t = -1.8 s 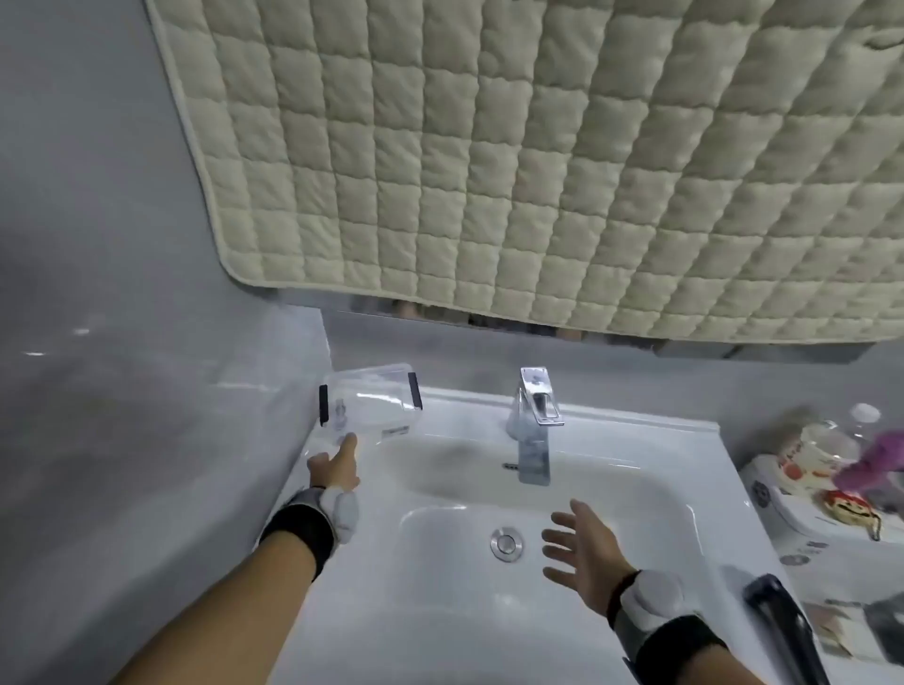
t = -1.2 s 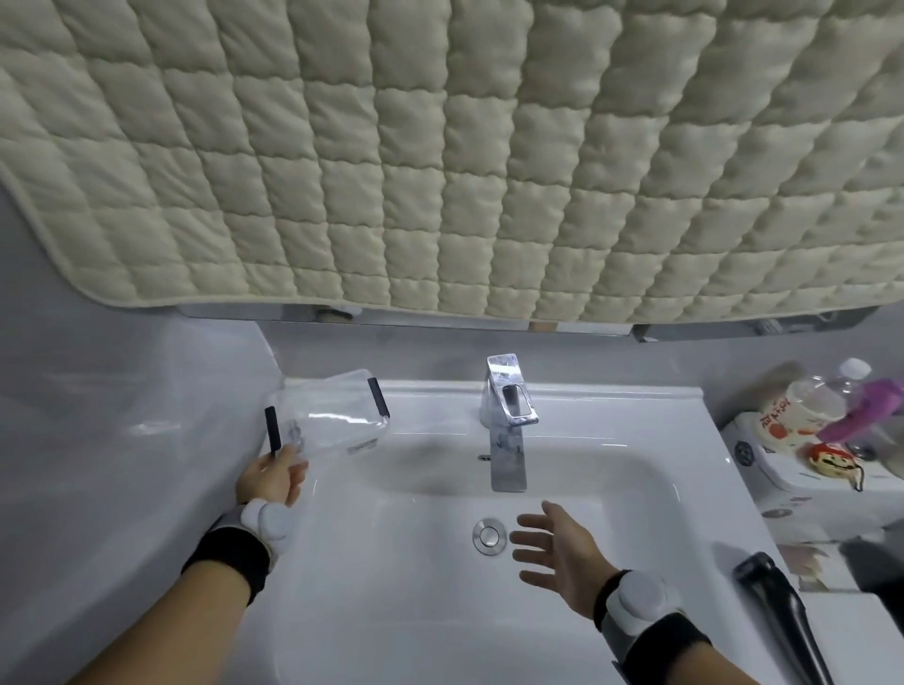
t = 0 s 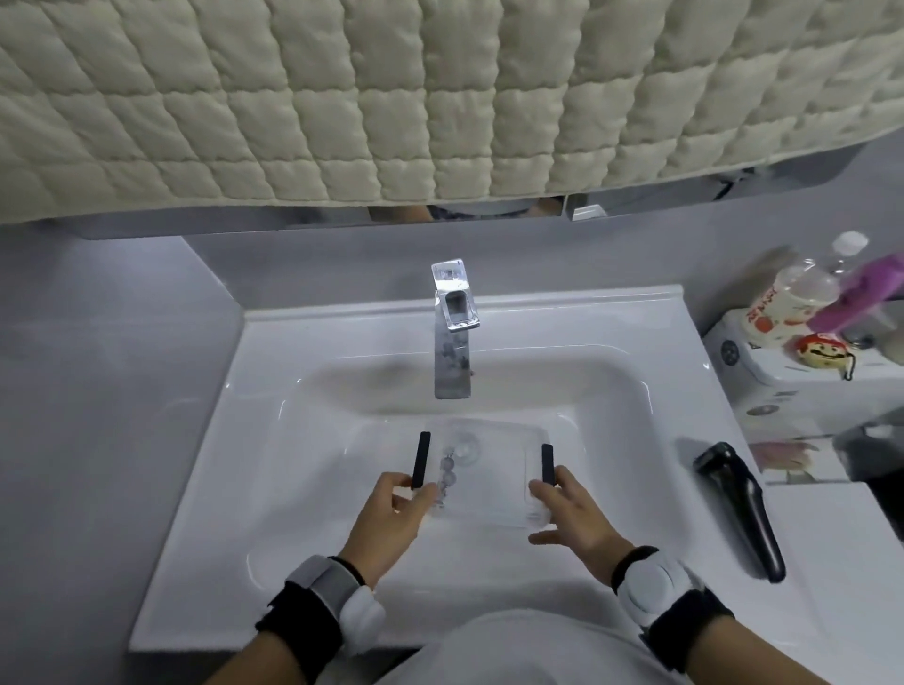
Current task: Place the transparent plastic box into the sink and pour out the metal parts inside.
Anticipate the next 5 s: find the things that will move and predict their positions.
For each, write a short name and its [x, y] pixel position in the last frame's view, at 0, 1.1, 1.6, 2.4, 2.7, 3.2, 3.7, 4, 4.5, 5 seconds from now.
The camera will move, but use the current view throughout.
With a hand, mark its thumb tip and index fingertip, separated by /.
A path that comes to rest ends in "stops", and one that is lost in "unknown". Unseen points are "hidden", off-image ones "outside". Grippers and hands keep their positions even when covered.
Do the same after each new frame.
transparent plastic box with black latches: [484, 472] [469, 486] [425, 485] [439, 487] [448, 498] [449, 494] [449, 498] [453, 495] [448, 496] [465, 500]
transparent plastic lid: [486, 463] [467, 477] [301, 393] [266, 373] stops
round metal shaver cap: hidden hidden [391, 529] [399, 530] [402, 544] [409, 550] [416, 556] [412, 549] [423, 529] [434, 508]
left hand: [432, 482]/[420, 485] [471, 549]/[468, 442] [333, 415]/[294, 368] [351, 397]/[353, 384] [407, 502]/[434, 497] [409, 513]/[411, 515] [431, 524]/[434, 532] [427, 518]/[434, 526] [417, 538]/[426, 544] [430, 509]/[425, 502]
right hand: [530, 485]/[533, 495] [523, 478]/[500, 499] [489, 475]/[472, 490] [501, 475]/[483, 493] [503, 485]/[486, 502] [507, 482]/[491, 497] [511, 484]/[495, 502] [513, 475]/[496, 496] [510, 480]/[495, 499] [526, 478]/[510, 499]

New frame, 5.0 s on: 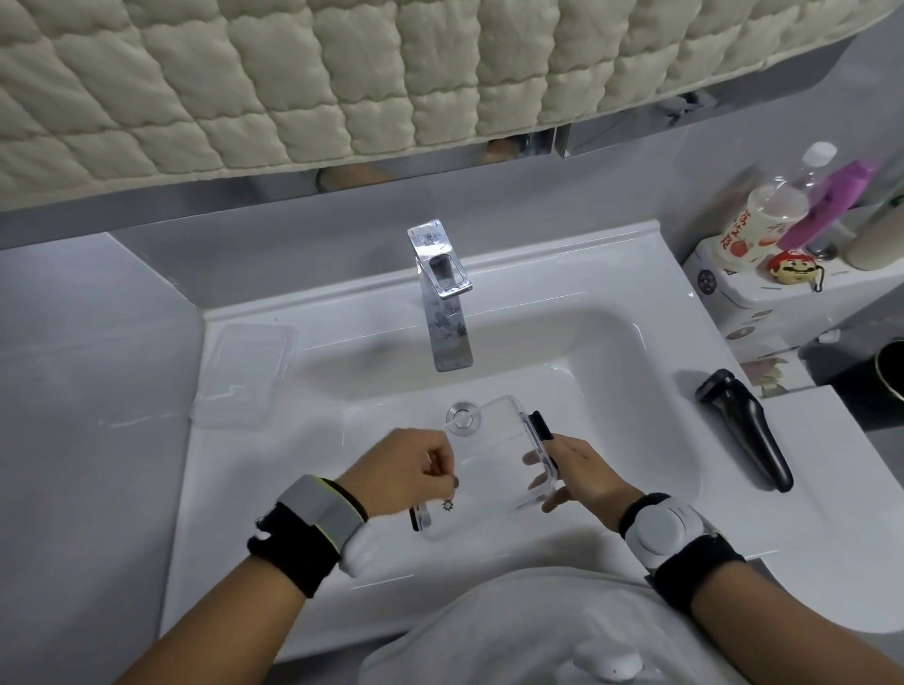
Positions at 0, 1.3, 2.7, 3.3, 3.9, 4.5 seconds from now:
round metal shaver cap: [453, 483] hidden [404, 466] stops
round metal shaver cap: hidden [456, 477] [463, 514] hidden hidden hidden
tiny metal rotary blade: [448, 504] hidden [383, 472] stops
tiny metal rotary blade: hidden [456, 488] [462, 527] hidden hidden hidden
left hand: [450, 484]/[444, 478] [439, 453]/[455, 438] [445, 488]/[450, 475] [462, 503]/[464, 499] [466, 506]/[459, 501] [464, 520]/[459, 510]
right hand: [539, 436]/[525, 459] [552, 429]/[537, 454] [538, 456]/[534, 473] stops

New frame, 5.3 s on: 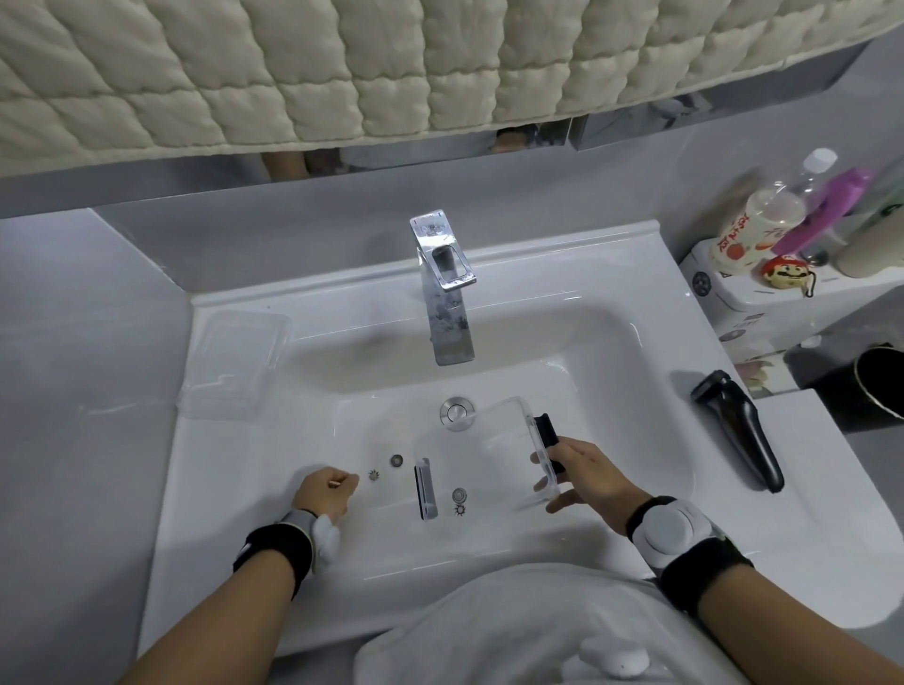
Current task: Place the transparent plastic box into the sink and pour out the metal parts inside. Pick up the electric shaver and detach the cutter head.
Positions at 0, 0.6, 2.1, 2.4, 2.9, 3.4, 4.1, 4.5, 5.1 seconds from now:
transparent plastic box with black latches: [486, 465] [484, 462] [470, 471] [464, 470] [493, 458] [502, 450] [583, 378] [623, 294] [641, 253]
round metal shaver cap: [459, 496] [455, 492] hidden hidden hidden [390, 467] stops
tiny metal rotary blade: [460, 510] [455, 507] hidden hidden hidden [372, 490] hidden hidden hidden
left hand: [355, 479]/[353, 487] [416, 449]/[417, 431] [440, 486]/[446, 472] [429, 484]/[438, 467] [386, 461]/[383, 469] [361, 483]/[365, 477] [533, 394]/[528, 407] [584, 303]/[574, 313] [603, 258]/[606, 264]
right hand: [546, 451]/[532, 467] [544, 451]/[533, 467] [529, 461]/[516, 478] [527, 461]/[512, 477] [554, 455]/[543, 469] [567, 450]/[550, 464] [672, 376]/[650, 379] [720, 297]/[702, 307] [723, 357]/[722, 341]

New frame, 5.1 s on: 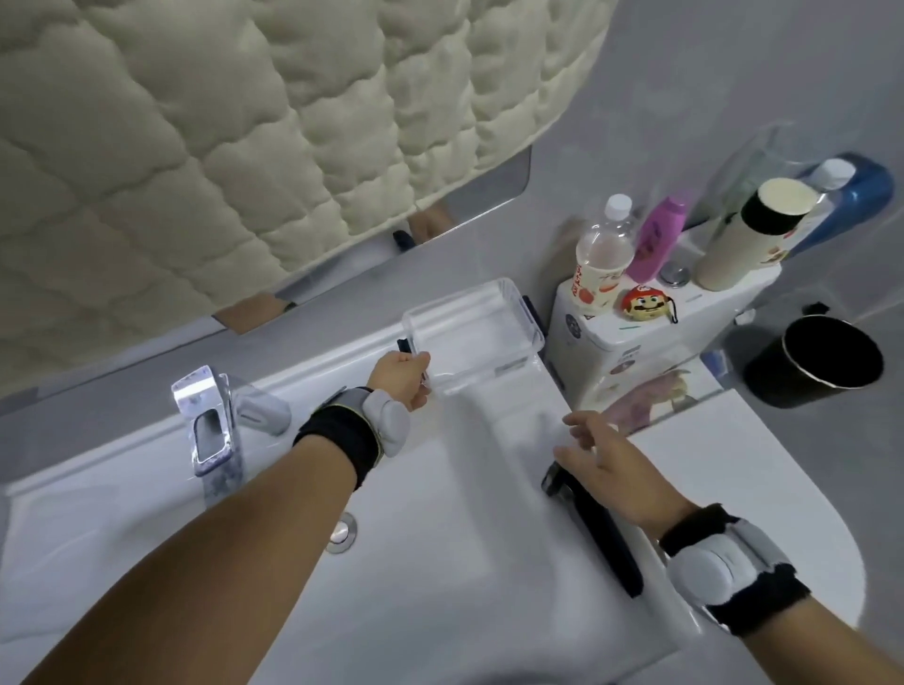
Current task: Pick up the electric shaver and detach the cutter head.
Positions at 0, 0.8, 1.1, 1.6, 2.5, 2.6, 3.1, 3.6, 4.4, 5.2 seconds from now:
black electric shaver body: [596, 528] [582, 556] [532, 630] outside outside outside outside outside outside outside
black triangular cutter head: [555, 479] [544, 504] [490, 562] [403, 683] outside outside outside outside [386, 684] [388, 666]
left hand: [425, 356]/[422, 368] [444, 438]/[432, 427] [439, 557]/[443, 535] [395, 663]/[429, 639] [404, 669]/[425, 642] [406, 669]/[431, 640] [407, 674]/[437, 657] [406, 678]/[436, 657] [399, 653]/[415, 648] [405, 658]/[414, 659]
right hand: [556, 449]/[562, 423] [548, 536]/[548, 491] [490, 599]/[493, 564] outside outside outside outside outside outside outside

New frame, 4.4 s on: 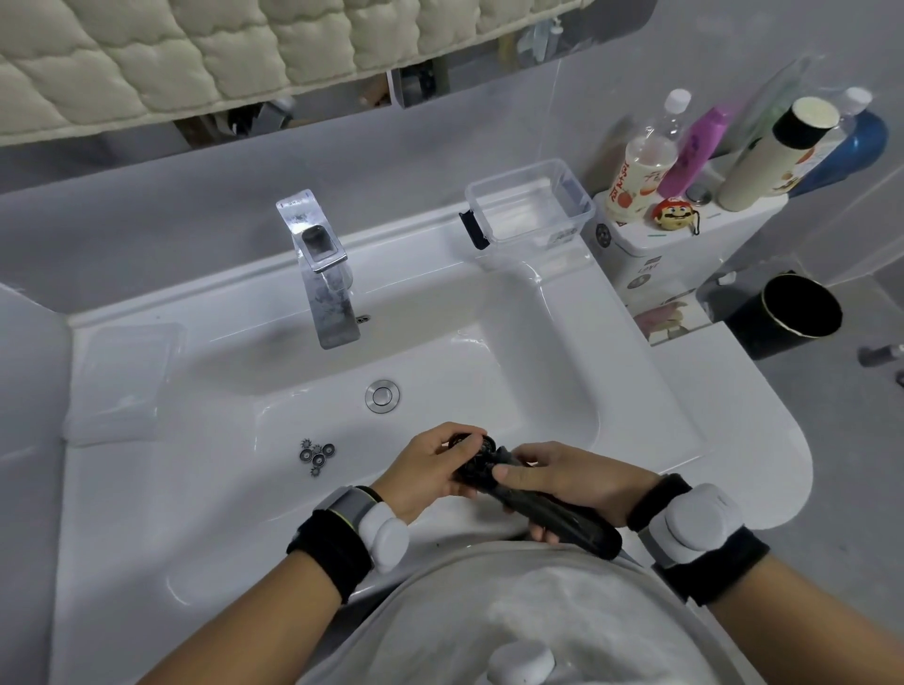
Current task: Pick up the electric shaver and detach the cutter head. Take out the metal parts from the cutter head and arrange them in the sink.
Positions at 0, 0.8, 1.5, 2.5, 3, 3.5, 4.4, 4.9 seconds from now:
black electric shaver body: [548, 508] [528, 466] [627, 370] [631, 364] [641, 383] stops
black triangular cutter head: [472, 458] [470, 449] [419, 419] [434, 424] [452, 428] [478, 438] [483, 423] [508, 420]
small black three-ring retainer: hidden hidden hidden hidden hidden hidden [467, 419] [442, 414]
left hand: [480, 439]/[489, 441] [485, 442]/[490, 446] [433, 409]/[439, 415] [445, 399]/[453, 416] [443, 382]/[475, 415] [473, 452]/[482, 410] [480, 424]/[477, 411] [449, 418]/[438, 411]
right hand: [491, 471]/[500, 484] [518, 494]/[511, 467] [609, 394]/[626, 354] [607, 384]/[645, 343] [496, 394]/[489, 407] [469, 418]/[443, 431] [483, 400]/[449, 413] [515, 398]/[487, 407]

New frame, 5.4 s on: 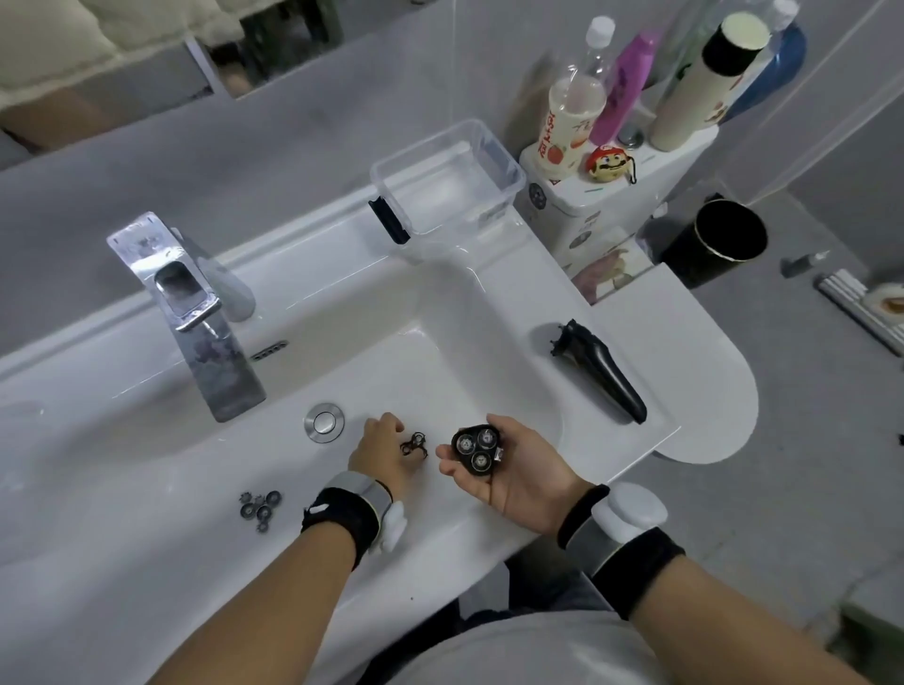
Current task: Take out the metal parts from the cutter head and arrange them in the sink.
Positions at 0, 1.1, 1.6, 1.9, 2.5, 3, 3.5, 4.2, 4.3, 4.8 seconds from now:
black triangular cutter head: [477, 448] [456, 466] [485, 447] [488, 439] [479, 449] [446, 469] [455, 470] [487, 437] stops
round metal shaver cutter: [466, 443] [431, 459] [420, 405] [437, 396] [416, 399] stops
round metal shaver cutter: [486, 438] [465, 457] [494, 436] [496, 430] [488, 439] [462, 449] [432, 462] [442, 419] [443, 415] [419, 408]
left hand: [421, 448]/[402, 433] [442, 466]/[440, 450] [441, 405]/[432, 399] [444, 399]/[442, 394] [414, 416]/[416, 397] [456, 467]/[460, 441] [451, 458]/[444, 457] [449, 417]/[436, 417] [449, 410]/[431, 414] [407, 387]/[413, 389]
right hand: [481, 419]/[450, 445] [450, 435]/[441, 449] [486, 416]/[478, 429] [486, 410]/[478, 423] [475, 418]/[471, 435] [437, 439]/[425, 453] [450, 436]/[442, 456] [488, 406]/[487, 429] stops

